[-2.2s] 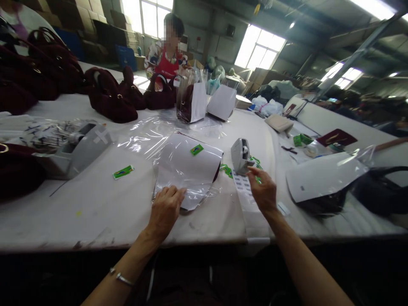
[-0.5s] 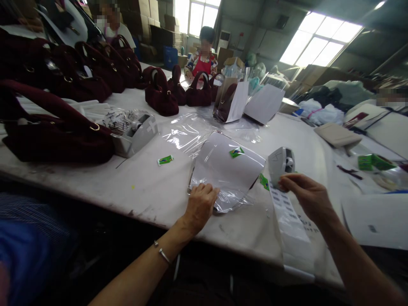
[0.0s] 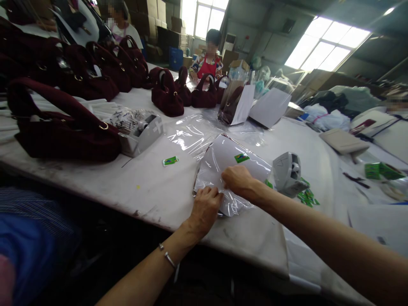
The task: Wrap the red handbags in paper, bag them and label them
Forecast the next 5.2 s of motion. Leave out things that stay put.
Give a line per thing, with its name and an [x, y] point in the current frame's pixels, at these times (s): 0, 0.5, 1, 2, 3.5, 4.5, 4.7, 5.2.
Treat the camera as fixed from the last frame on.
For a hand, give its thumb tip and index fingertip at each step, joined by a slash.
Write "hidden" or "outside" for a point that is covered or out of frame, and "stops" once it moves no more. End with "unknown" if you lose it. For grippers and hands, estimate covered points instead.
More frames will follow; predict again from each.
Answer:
red handbag wrapped in white paper and clear bag: [231, 170] [230, 171] [233, 173] [228, 176] [230, 175] [230, 177] [230, 179] [226, 194]
left hand: [219, 199]/[220, 201] [220, 199]/[220, 201] [216, 202]/[218, 193] [205, 205]/[206, 205] [204, 203]/[207, 204] [201, 204]/[204, 200] [194, 198]/[199, 189] [217, 158]/[212, 152]
right hand: [223, 185]/[224, 182] [230, 180]/[233, 171] [225, 187]/[222, 190] [299, 177]/[302, 179] [216, 193]/[217, 192] [271, 156]/[268, 157] [274, 160]/[261, 171] [236, 270]/[223, 234]

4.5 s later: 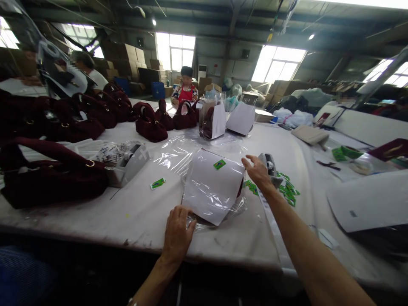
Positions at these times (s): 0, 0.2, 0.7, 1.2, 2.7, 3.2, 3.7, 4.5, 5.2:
red handbag wrapped in white paper and clear bag: [214, 186] [212, 188] [206, 202] [203, 207] [203, 208] [204, 208] [204, 208] [202, 207] [204, 204]
left hand: [191, 219]/[193, 214] [183, 215]/[187, 204] [195, 172]/[192, 167] [234, 182]/[233, 170] [226, 180]/[225, 178] [226, 180]/[226, 178] [226, 180]/[226, 178] [225, 179]/[225, 178] [230, 181]/[227, 178]
right hand: [242, 160]/[241, 162] [244, 163]/[238, 175] [216, 266]/[205, 238] [238, 182]/[230, 170] [281, 178]/[276, 178] unknown

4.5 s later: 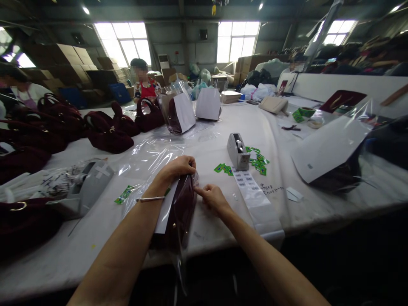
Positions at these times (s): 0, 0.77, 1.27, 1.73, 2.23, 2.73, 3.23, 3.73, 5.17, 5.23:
red handbag wrapped in white paper and clear bag: [175, 208] [176, 203] [168, 204] [168, 208] [166, 207] [165, 205] [168, 204] [168, 204] [175, 192] [180, 191]
left hand: [193, 173]/[194, 171] [198, 172]/[196, 170] [186, 255]/[187, 241] [172, 226]/[179, 211] [173, 227]/[180, 213] [173, 227]/[180, 213] [174, 229]/[182, 213] [172, 231]/[181, 215] [180, 233]/[178, 207] [183, 249]/[185, 224]
right hand: [196, 184]/[201, 190] [176, 293]/[185, 261] [193, 232]/[190, 232] [207, 194]/[209, 189] [246, 148]/[247, 152] [249, 154]/[250, 158] [202, 233]/[205, 233] [196, 211]/[204, 203] [167, 196]/[159, 175] [173, 213]/[159, 191]

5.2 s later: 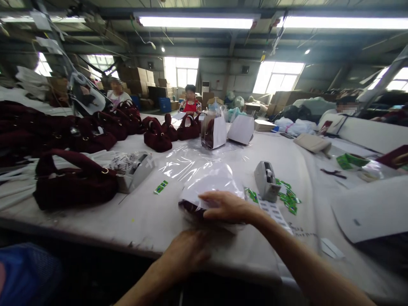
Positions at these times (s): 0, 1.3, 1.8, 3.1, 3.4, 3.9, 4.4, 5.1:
white strip of barcode labels: [275, 218] [275, 218] [298, 246] [297, 238] [296, 239] [294, 240] stops
left hand: [207, 250]/[210, 229] [189, 202]/[189, 192] [278, 234]/[268, 225] [286, 221]/[283, 211] [285, 219]/[281, 210] stops
right hand: [209, 211]/[200, 190] [290, 225]/[295, 234] [317, 282]/[315, 295] [284, 215]/[281, 208] [283, 215]/[283, 214] [282, 216]/[283, 214] [284, 213]/[285, 213] [283, 213]/[287, 216]

